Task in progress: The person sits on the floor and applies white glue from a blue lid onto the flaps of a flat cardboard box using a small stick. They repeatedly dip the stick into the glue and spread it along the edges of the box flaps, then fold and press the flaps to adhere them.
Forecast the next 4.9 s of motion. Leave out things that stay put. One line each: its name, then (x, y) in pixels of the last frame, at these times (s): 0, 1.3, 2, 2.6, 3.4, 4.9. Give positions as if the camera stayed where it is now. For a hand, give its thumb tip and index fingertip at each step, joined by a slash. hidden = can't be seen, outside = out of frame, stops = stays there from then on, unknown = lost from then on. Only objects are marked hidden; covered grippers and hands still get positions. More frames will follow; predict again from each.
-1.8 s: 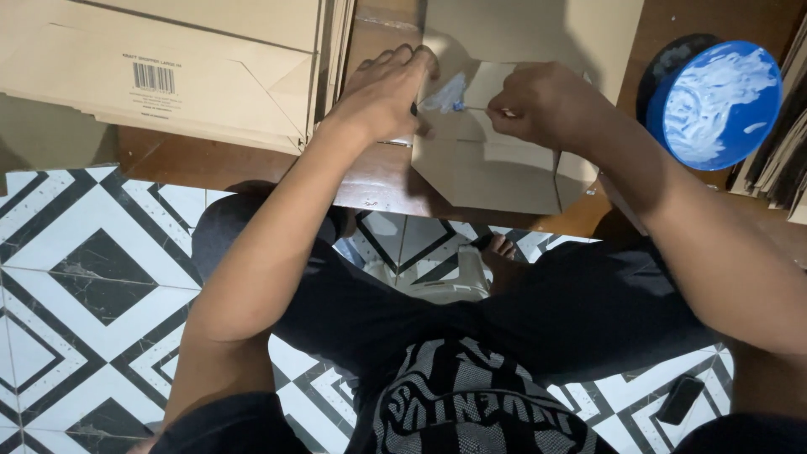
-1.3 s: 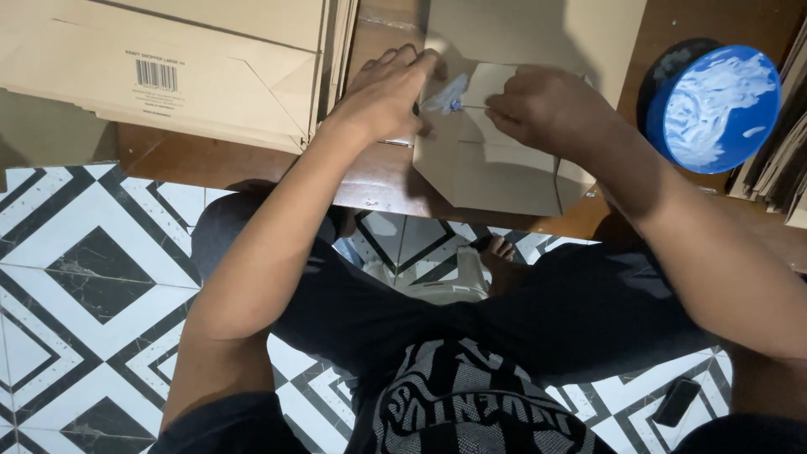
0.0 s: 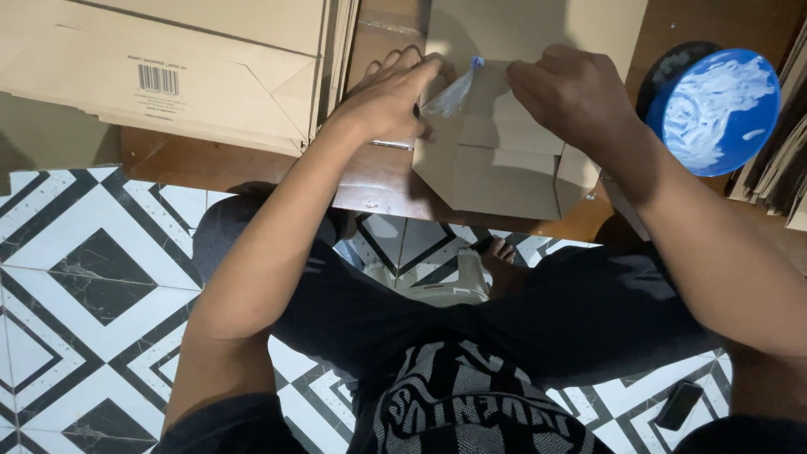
flat brown paper bag with folded flaps: (522, 84) (520, 78) (512, 73) (510, 79) (521, 85) (515, 102)
thin glue stick: (509, 66) (508, 94) (688, 109) (712, 116) (757, 129) (757, 129)
left hand: (418, 139)/(438, 73) (421, 134)/(444, 74) (414, 120)/(431, 76) (412, 126)/(426, 83) (424, 129)/(437, 101) (444, 164)/(440, 120)
right hand: (518, 72)/(521, 75) (521, 99)/(515, 94) (694, 113)/(701, 110) (760, 47)/(782, 53) (576, 160)/(587, 126) (569, 186)/(570, 158)

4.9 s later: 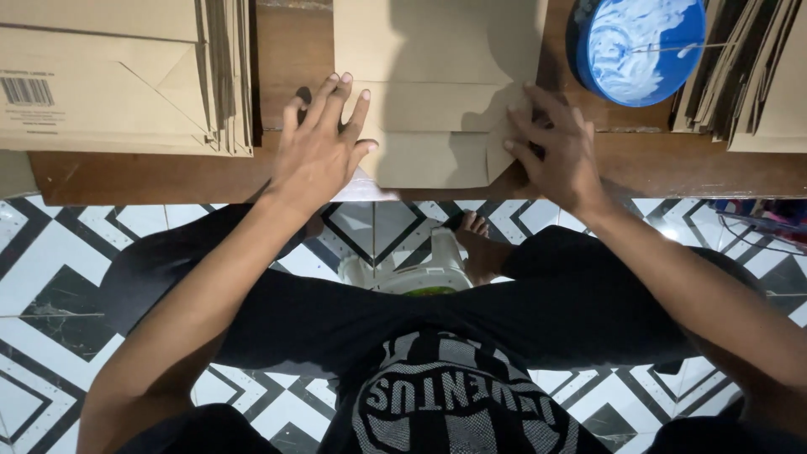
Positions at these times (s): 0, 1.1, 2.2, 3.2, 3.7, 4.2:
left hand: (374, 143)/(362, 97) (376, 154)/(398, 116) (379, 143)/(385, 87) (372, 141)/(352, 91) (369, 156)/(387, 128) (375, 161)/(371, 94)
right hand: (514, 147)/(509, 116) (498, 172)/(481, 130) (504, 155)/(499, 93) (502, 142)/(517, 91) (514, 152)/(494, 122) (518, 140)/(501, 112)

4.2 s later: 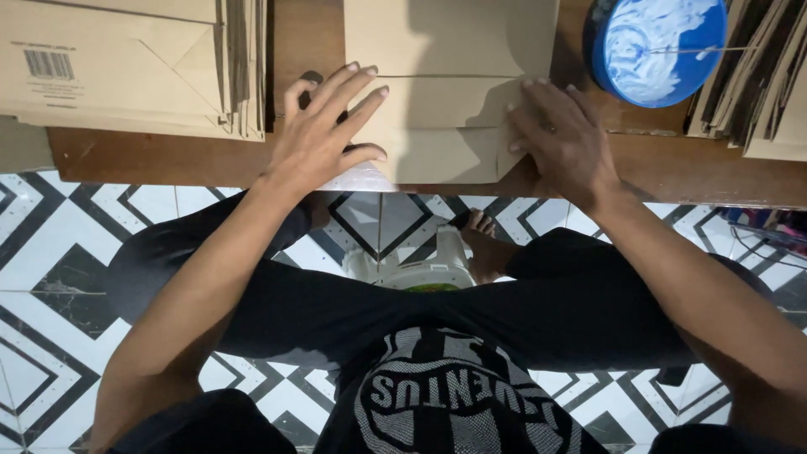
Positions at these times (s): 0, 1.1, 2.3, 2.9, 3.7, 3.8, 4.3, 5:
flat brown paper bag with folded flaps: (448, 63) (450, 58) (454, 48) (459, 40) (466, 42) (465, 42) (468, 44) (475, 51)
left hand: (386, 157)/(384, 90) (373, 104)/(398, 91) (353, 115)/(391, 93) (370, 114)/(398, 88) (372, 110)/(407, 83) (375, 111)/(407, 83) (373, 111)/(403, 91) (395, 105)/(419, 106)
right hand: (529, 141)/(513, 112) (507, 129)/(508, 85) (492, 104)/(501, 74) (479, 108)/(487, 75) (457, 93)/(451, 89) (454, 96)/(443, 87) (437, 104)/(437, 100) (451, 101)/(438, 98)

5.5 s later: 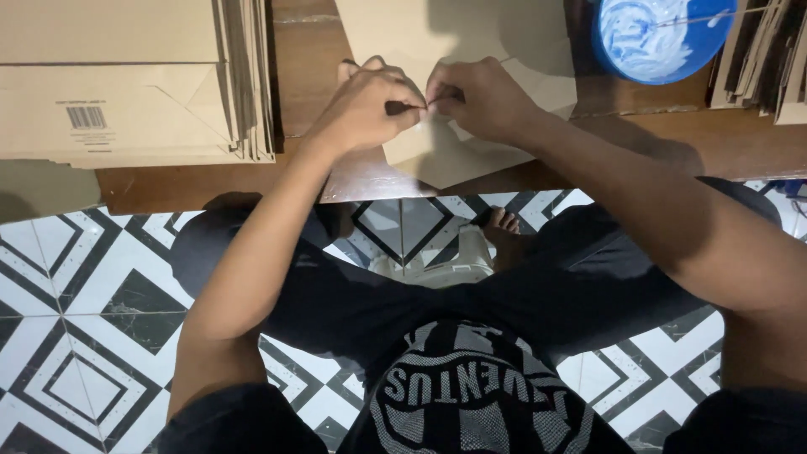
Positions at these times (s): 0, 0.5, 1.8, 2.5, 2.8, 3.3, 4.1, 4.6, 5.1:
flat brown paper bag with folded flaps: (459, 61) (443, 60) (447, 55) (454, 56) (453, 57) (454, 63) stops
thin glue stick: (714, 16) (714, 16) (683, 15) (560, 88) (461, 121) (457, 115) (459, 119) (454, 125) (458, 134)
right hand: (442, 108)/(431, 102) (476, 79)/(473, 49) (707, 17)/(708, 8) (638, 42)/(630, 60) (499, 121)/(479, 108) (496, 124)/(474, 107) (494, 130)/(475, 114) (477, 146)/(465, 125) (483, 142)/(480, 137)

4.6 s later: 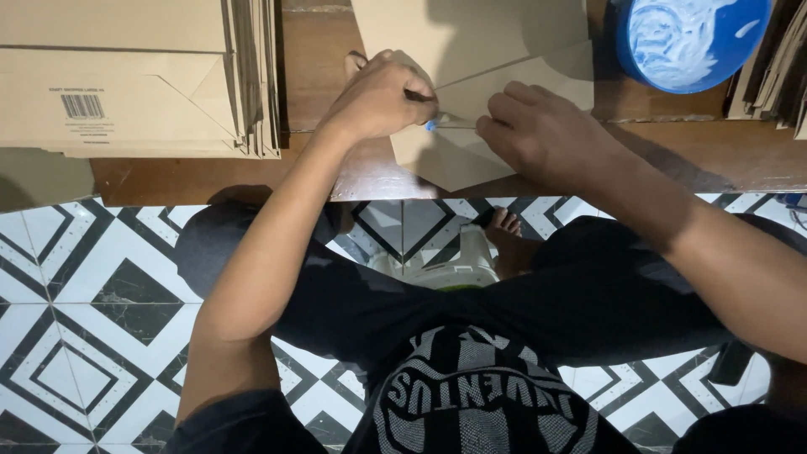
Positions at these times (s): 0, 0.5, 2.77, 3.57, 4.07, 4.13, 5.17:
thin glue stick: (474, 126) (479, 136) outside (725, 40) (712, 47) (711, 45) (699, 34)
left hand: (436, 116)/(430, 116) (439, 114)/(426, 124) (387, 159)/(416, 137) (359, 149)/(403, 123) (365, 141)/(403, 111) (365, 142)/(405, 113) (367, 135)/(394, 119)
right hand: (496, 148)/(485, 126) (503, 144)/(501, 139) (766, 12)/(745, 28) (737, 28)/(757, 1) (723, 33)/(742, 6) (723, 35)/(742, 7) (723, 19)/(724, 8)

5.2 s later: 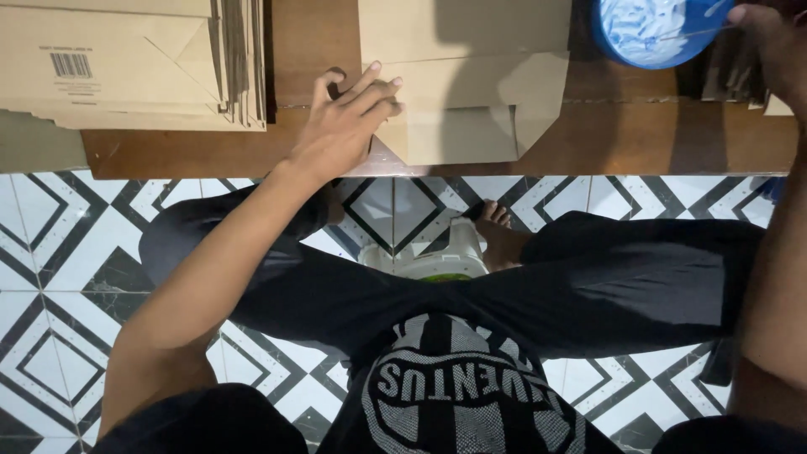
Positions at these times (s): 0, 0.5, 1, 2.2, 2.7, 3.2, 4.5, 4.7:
flat brown paper bag with folded flaps: (463, 48) (453, 45) (461, 48) (456, 14) stops
thin glue stick: (712, 28) (694, 28) (673, 40) outside outside (694, 6) (672, 53) (666, 62)
round blue glue lid: (662, 13) (662, 13) (662, 13) (668, 16) (697, 10) (697, 10) (686, 3) (685, 0)
left hand: (366, 124)/(394, 108) (364, 124)/(383, 116) (382, 98)/(381, 97) (588, 113)/outside (583, 109)/outside (568, 100)/(639, 5) (580, 49)/(644, 5) (586, 72)/(645, 3)
right hand: (738, 12)/(739, 1) outside/(739, 3) (689, 35)/(709, 20) outside (696, 20)/(691, 17) (701, 20)/(697, 18) (699, 63)/(685, 63) (686, 65)/(676, 64)

